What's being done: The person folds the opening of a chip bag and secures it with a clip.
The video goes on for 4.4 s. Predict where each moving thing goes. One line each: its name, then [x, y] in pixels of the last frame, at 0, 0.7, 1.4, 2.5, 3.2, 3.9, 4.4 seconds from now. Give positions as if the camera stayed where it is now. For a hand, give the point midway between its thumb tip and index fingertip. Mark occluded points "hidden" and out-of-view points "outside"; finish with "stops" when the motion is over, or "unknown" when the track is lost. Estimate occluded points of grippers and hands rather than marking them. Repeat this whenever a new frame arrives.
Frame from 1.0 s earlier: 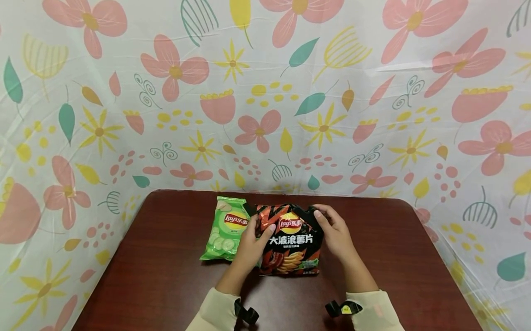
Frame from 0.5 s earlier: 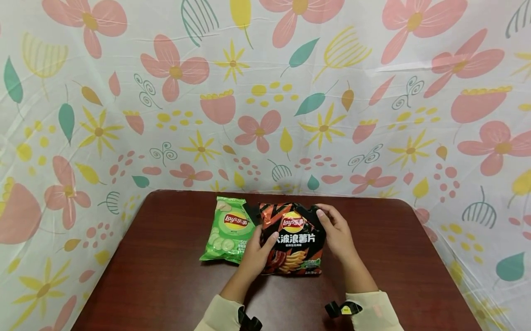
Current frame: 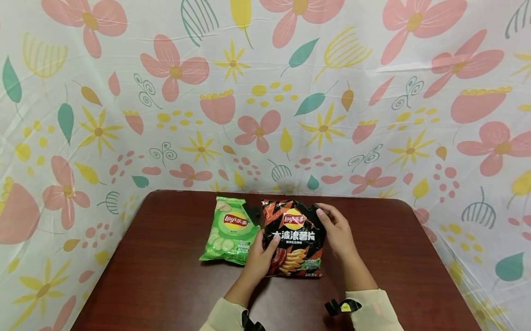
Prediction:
right hand: [326, 207] [323, 216] [326, 222] stops

